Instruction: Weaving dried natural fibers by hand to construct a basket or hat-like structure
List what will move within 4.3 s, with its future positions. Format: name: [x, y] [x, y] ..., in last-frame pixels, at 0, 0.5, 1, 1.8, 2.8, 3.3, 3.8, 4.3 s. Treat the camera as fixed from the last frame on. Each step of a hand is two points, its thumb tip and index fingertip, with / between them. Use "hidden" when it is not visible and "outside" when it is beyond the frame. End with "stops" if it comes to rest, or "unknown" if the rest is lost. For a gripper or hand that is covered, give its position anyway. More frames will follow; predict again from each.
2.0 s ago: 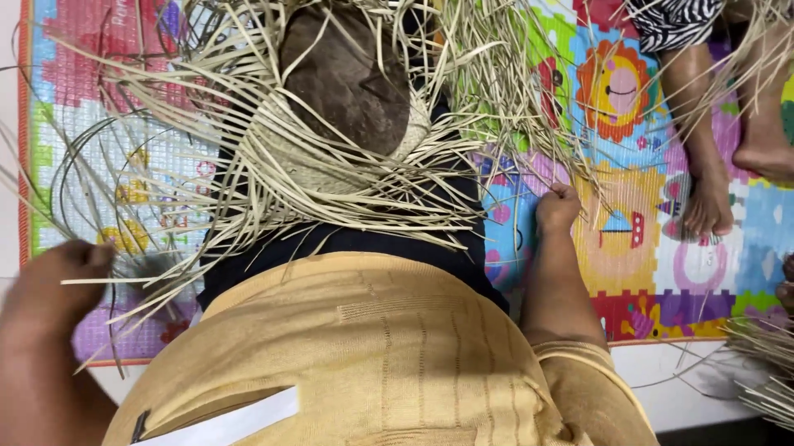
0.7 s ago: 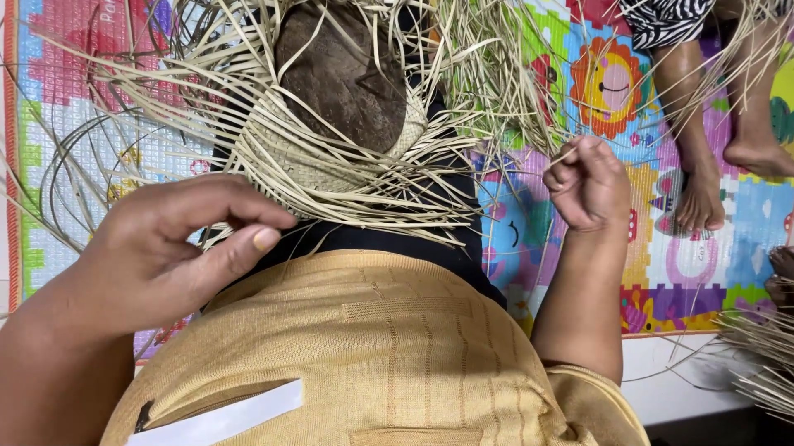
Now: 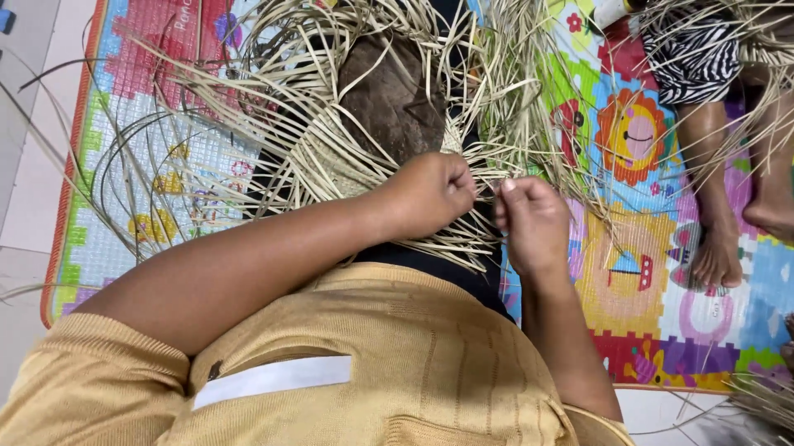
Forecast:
long dried fiber strip: [489, 180] [464, 201] [417, 211] [495, 181] [391, 160] [253, 129] [166, 203] [528, 141]
left hand: [473, 198]/[468, 202] [453, 207]/[446, 208] [323, 216]/[320, 218] [173, 139]/[184, 138] [375, 154]/[384, 149] [178, 124]/[172, 121] outside [256, 5]/outside
right hand: [511, 184]/[506, 187] [474, 203]/[469, 204] [503, 191]/[499, 195] [500, 162]/[501, 160] [407, 162]/[396, 166] [515, 127]/[509, 124] [565, 123]/[560, 124] [602, 109]/[605, 112]

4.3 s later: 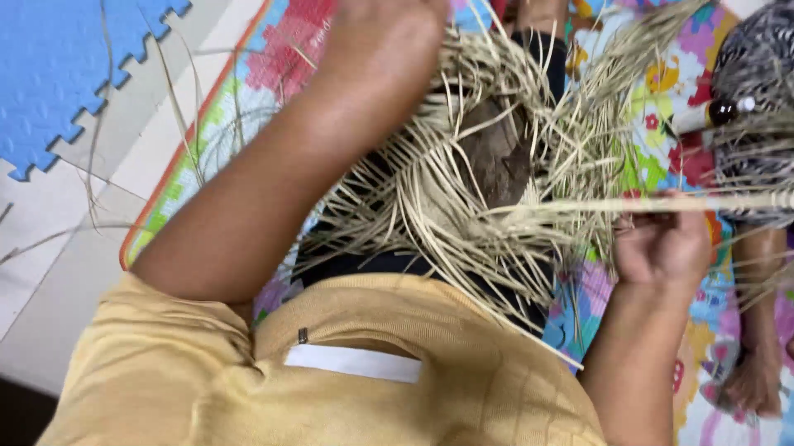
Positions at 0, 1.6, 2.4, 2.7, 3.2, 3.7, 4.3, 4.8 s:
partly woven straw hat on wooden form: [474, 176] [474, 176] [474, 176] [474, 176] [468, 165] [475, 163] stops
long dried fiber strip: [608, 206] [367, 194] [407, 187] [529, 120] hidden hidden hidden hidden
left hand: [420, 30]/outside [288, 152]/[288, 154] [384, 192]/[378, 201] [70, 122]/[74, 121] [252, 201]/[260, 205] outside [425, 243]/[429, 247] [411, 245]/[395, 257]
right hand: [672, 194]/[674, 198] [777, 238]/[758, 235] [460, 164]/[443, 160] [647, 139]/[644, 121] [462, 187]/[474, 153] [464, 187]/[475, 151] [507, 265]/[491, 245] [696, 356]/[738, 242]

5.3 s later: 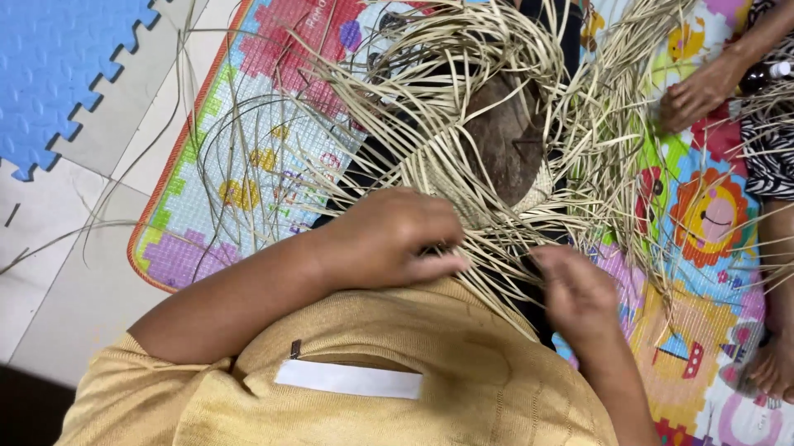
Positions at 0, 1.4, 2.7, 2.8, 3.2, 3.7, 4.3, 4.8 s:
partly woven straw hat on wooden form: [484, 155] [488, 152] [470, 159] [475, 157] [476, 155] [466, 157] [478, 157] [476, 153]
left hand: [453, 246]/[432, 254] [457, 136]/[439, 137] [456, 130]/[444, 144] [462, 136]/[447, 147] [469, 144]/[468, 126] [465, 148]/[467, 139] [475, 146]/[465, 143] [471, 142]/[466, 135]
right hand: [554, 258]/[549, 252] [466, 192]/[469, 168] [486, 162]/[480, 153] [493, 150]/[481, 139] [514, 182]/[476, 132] [505, 157]/[516, 155] [483, 113]/[474, 122] [497, 122]/[488, 114]

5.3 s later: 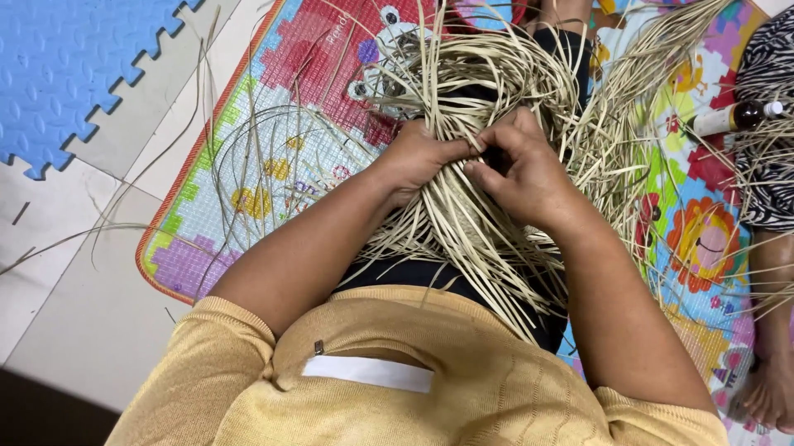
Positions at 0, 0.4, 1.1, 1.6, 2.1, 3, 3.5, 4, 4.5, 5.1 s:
left hand: [472, 149]/[468, 142] [471, 149]/[464, 145] [432, 161]/[426, 166] [436, 160]/[435, 169] [429, 160]/[430, 158] [435, 153]/[432, 155] [447, 156]/[437, 156] [447, 160]/[438, 156] stops
right hand: [477, 165]/[479, 151] [479, 155]/[461, 144] [353, 257]/[334, 241] [462, 186]/[493, 145] [494, 169]/[488, 137] [487, 161]/[468, 141] [485, 176]/[491, 138] [481, 189]/[499, 135] [473, 153]/[463, 146] [459, 160]/[456, 146]

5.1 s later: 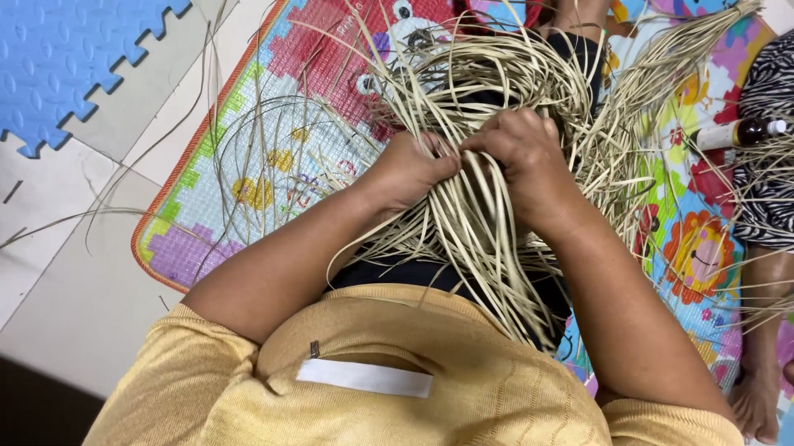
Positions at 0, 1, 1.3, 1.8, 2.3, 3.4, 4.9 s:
left hand: [462, 164]/[450, 161] [457, 162]/[452, 160] [455, 169]/[449, 165] [461, 163]/[453, 167] [459, 156]/[454, 160] [469, 153]/[458, 162] [464, 153]/[463, 146]
right hand: [469, 164]/[466, 151] [472, 181]/[463, 177] [463, 124]/[465, 113] [470, 167]/[467, 156] [473, 158]/[471, 150] [492, 140]/[495, 146] [486, 135]/[484, 135]

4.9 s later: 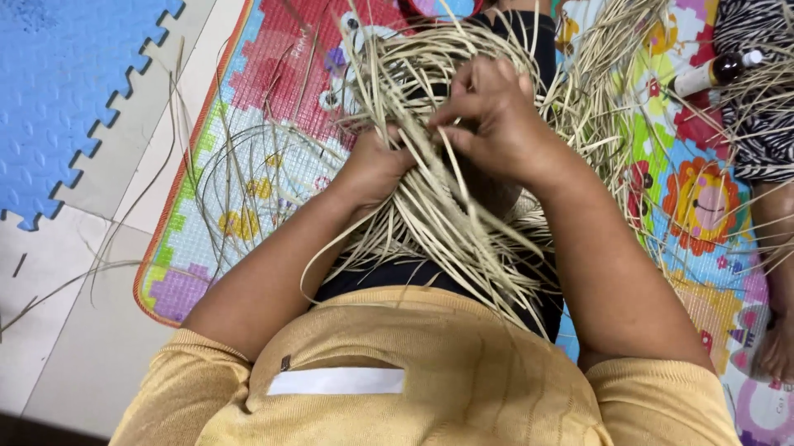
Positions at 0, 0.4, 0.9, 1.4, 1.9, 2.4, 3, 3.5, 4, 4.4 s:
left hand: [424, 155]/[423, 149] [424, 154]/[417, 156] [438, 147]/[427, 152] [430, 144]/[426, 146] [436, 146]/[434, 148] [443, 158]/[432, 151] [436, 147]/[418, 144] [441, 149]/[425, 143] [258, 55]/[281, 67] [389, 185]/[386, 189]
right hand: [438, 135]/[434, 135] [436, 136]/[431, 131] [453, 163]/[450, 161] [446, 96]/[448, 97] [440, 131]/[446, 138] [463, 145]/[455, 140] [452, 170]/[451, 162] [450, 209]/[437, 207] [512, 298]/[493, 264] [616, 294]/[596, 279]

